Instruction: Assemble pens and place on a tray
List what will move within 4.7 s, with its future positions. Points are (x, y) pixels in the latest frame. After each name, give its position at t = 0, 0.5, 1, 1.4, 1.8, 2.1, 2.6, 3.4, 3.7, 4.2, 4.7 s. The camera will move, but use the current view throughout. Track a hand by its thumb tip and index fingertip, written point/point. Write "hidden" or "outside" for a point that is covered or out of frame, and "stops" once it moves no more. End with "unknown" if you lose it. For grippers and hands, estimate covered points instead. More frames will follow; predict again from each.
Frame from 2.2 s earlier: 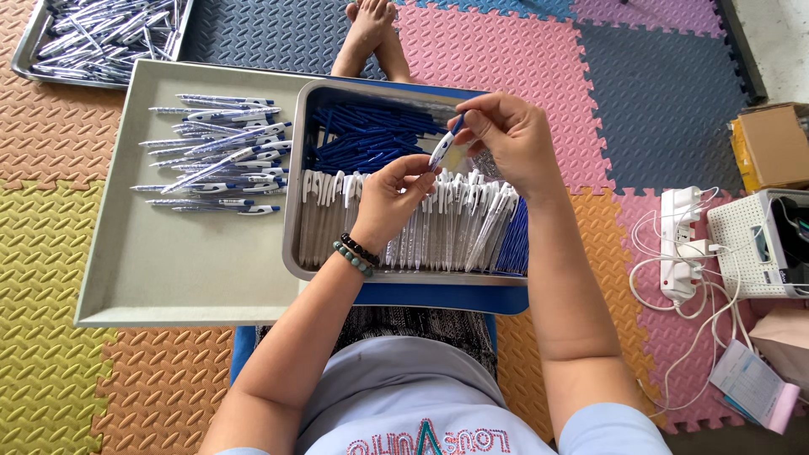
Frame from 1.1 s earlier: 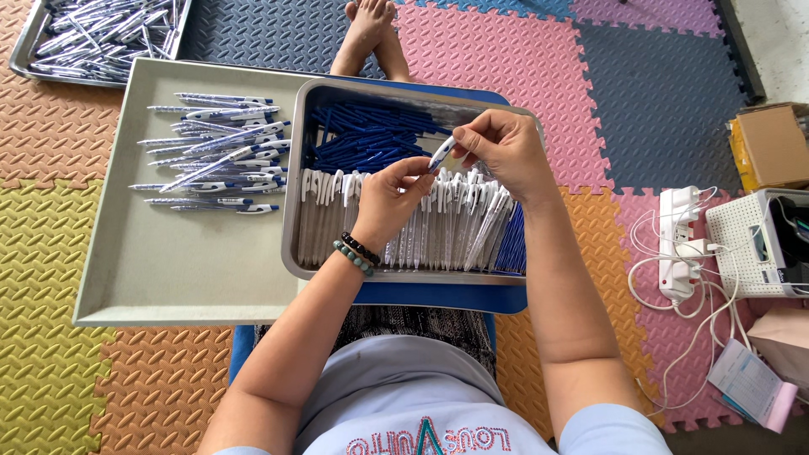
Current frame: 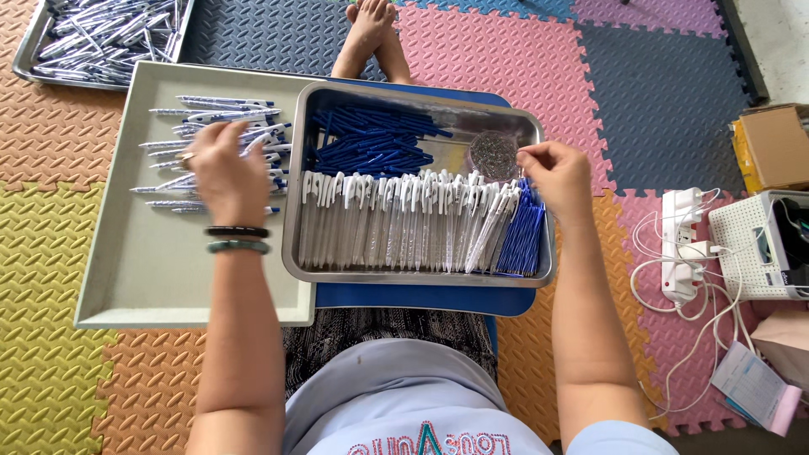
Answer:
white and blue click pen: (331, 167) (264, 180) stops
clear pen barrel with white clip: hidden hidden (430, 185) (429, 186) (435, 183) (438, 186) (438, 179) (414, 161) (416, 163) (424, 172) (432, 176)
left hand: (256, 146)/(248, 127) (439, 209)/(422, 179) (432, 173)/(434, 151) (429, 168)/(426, 146) (438, 176)/(435, 150) (439, 179)/(447, 155) (441, 175)/(450, 150) (412, 157)/(417, 131) (415, 162)/(422, 136) (425, 170)/(437, 143) (429, 176)/(445, 151)
right hand: (519, 153)/(522, 150) (481, 173)/(482, 167) (479, 169)/(477, 163) (475, 168)/(474, 160) (494, 146)/(496, 143) (482, 126)/(487, 120) (457, 139)/(466, 133) (450, 137)/(451, 132) (476, 125)/(475, 118) (482, 118)/(480, 117) (473, 118)/(477, 111)

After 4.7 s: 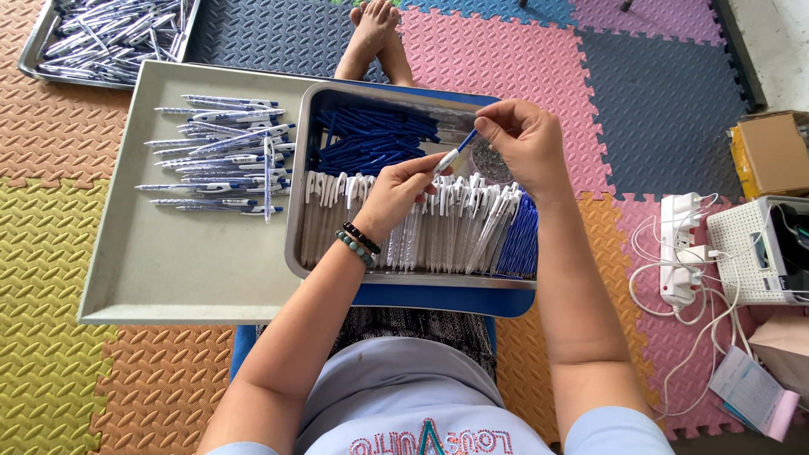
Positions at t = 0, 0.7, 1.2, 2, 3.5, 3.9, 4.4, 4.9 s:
blue plastic pen plunger: (466, 140) (462, 141) (456, 141) (465, 131) (465, 160) stops
thin blue ink refill: hidden hidden hidden hidden hidden hidden (537, 148) (504, 111)
left hand: (431, 177)/(446, 152) (435, 175)/(449, 150) (435, 173)/(446, 147) (437, 170)/(444, 151) (435, 178)/(433, 150) (435, 175)/(437, 151) (440, 182)/(443, 156) (441, 183)/(455, 167)
right hand: (475, 120)/(479, 114) (466, 128)/(475, 119) (455, 138)/(459, 133) (476, 113)/(469, 118) (485, 141)/(496, 135) (511, 224)/(521, 223) (545, 132)/(577, 105) (520, 88)/(538, 76)

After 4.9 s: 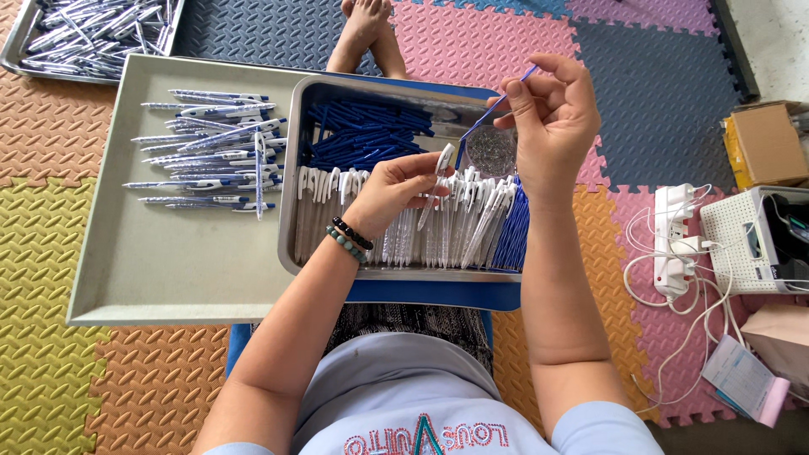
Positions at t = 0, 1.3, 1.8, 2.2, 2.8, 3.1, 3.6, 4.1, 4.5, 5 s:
clear pen barrel with white clip: (435, 183) (426, 175) (419, 170) (420, 170) (428, 177) (429, 178) stops
blue plastic pen plunger: (460, 154) hidden hidden hidden (457, 115) (454, 124) (455, 128) (461, 133) stops
left hand: (436, 178)/(449, 160) (427, 169)/(433, 143) (419, 163)/(423, 139) (419, 164)/(424, 139) (432, 170)/(441, 150) (434, 175)/(437, 148) (434, 174)/(440, 150) (439, 178)/(443, 152) stops
right hand: (514, 79)/(532, 67) (458, 160)/(451, 142) (442, 135)/(467, 126) (436, 135)/(441, 135) (453, 115)/(466, 94) (460, 108)/(467, 99) (459, 116)/(461, 107) (466, 113)/(472, 110) stops

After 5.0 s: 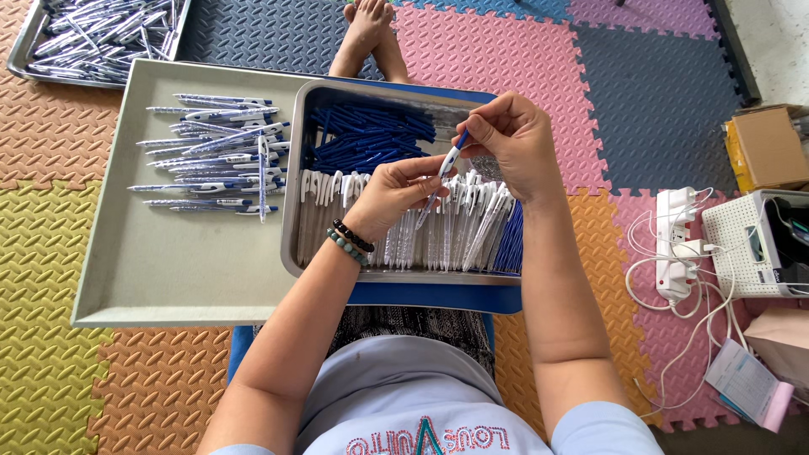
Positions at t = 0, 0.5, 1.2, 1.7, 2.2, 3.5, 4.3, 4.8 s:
clear pen barrel with white clip: (436, 182) (438, 182) (437, 183) (437, 183) (438, 184) (430, 163) hidden hidden
blue plastic pen plunger: (463, 138) (466, 143) (467, 137) (468, 136) (467, 141) (447, 129) hidden hidden
left hand: (441, 181)/(446, 156) (442, 184)/(448, 158) (444, 183)/(450, 158) (445, 182)/(450, 157) (444, 183)/(449, 159) (431, 171)/(435, 147) (228, 155)/(232, 138) (267, 181)/(240, 144)
right hand: (468, 117)/(473, 114) (468, 124)/(478, 118) (476, 118)/(478, 115) (476, 115)/(479, 113) (472, 122)/(476, 116) (482, 127)/(482, 125) (494, 169)/(495, 158) (497, 157)/(500, 154)

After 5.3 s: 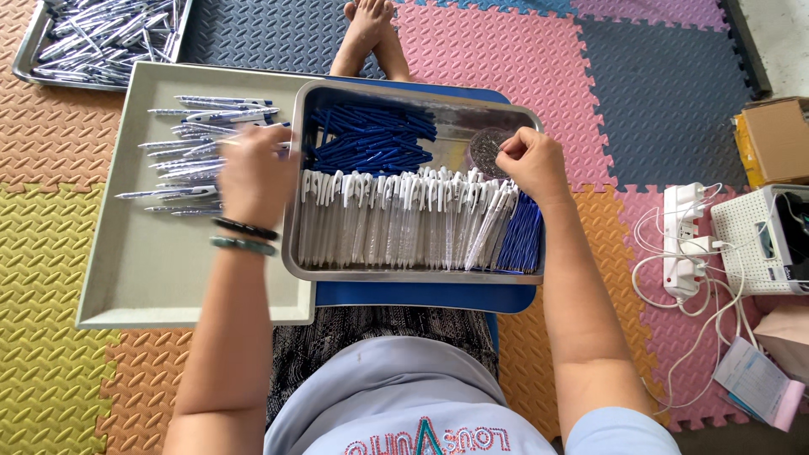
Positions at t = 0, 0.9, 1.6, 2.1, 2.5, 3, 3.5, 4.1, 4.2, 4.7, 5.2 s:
clear pen barrel with white clip: hidden (482, 212) (432, 178) (430, 175) (402, 141) (415, 143) (427, 159) (442, 175) (442, 176) (444, 173) (430, 163)
thin blue ink refill: hidden hidden hidden hidden hidden hidden (526, 219) (514, 133) (510, 130) (483, 129) hidden
left hand: (292, 154)/(293, 136) (470, 243)/(466, 226) (416, 198)/(427, 179) (413, 192)/(423, 173) (397, 167)/(403, 143) (418, 163)/(419, 145) (428, 181)/(428, 166) (436, 198)/(438, 182) (436, 199)/(438, 182) (438, 200)/(440, 182) (430, 185)/(430, 168)
right hand: (498, 155)/(505, 153) (494, 149)/(502, 143) (485, 143)/(480, 144) (462, 145)/(461, 145) (435, 129)/(436, 129) (519, 207)/(532, 214) (518, 215)/(525, 221) (536, 120)/(541, 118) (531, 117)/(534, 115) (482, 123)/(502, 99) (476, 117)/(477, 113)

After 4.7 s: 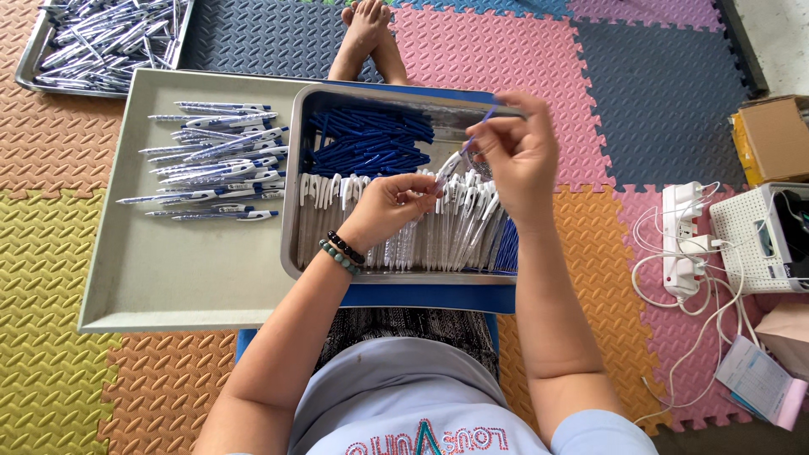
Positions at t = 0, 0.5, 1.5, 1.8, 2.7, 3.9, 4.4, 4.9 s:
clear pen barrel with white clip: (441, 174) (427, 164) (409, 153) (414, 154) (431, 160) (429, 155) (429, 157) (391, 132)
blue plastic pen plunger: hidden hidden (433, 129) (444, 141) (457, 121) (445, 129) (444, 133) hidden
left hand: (436, 201)/(438, 183) (427, 187)/(428, 170) (413, 169)/(411, 154) (417, 176)/(415, 159) (425, 186)/(428, 169) (423, 180)/(424, 162) (424, 181)/(424, 165) (389, 159)/(388, 137)
right hand: (477, 124)/(496, 101) (472, 119)/(473, 115) (437, 150)/(436, 131) (458, 141)/(461, 131) (453, 121)/(452, 93) (446, 124)/(445, 124) (443, 128)/(447, 133) (475, 120)/(473, 117)

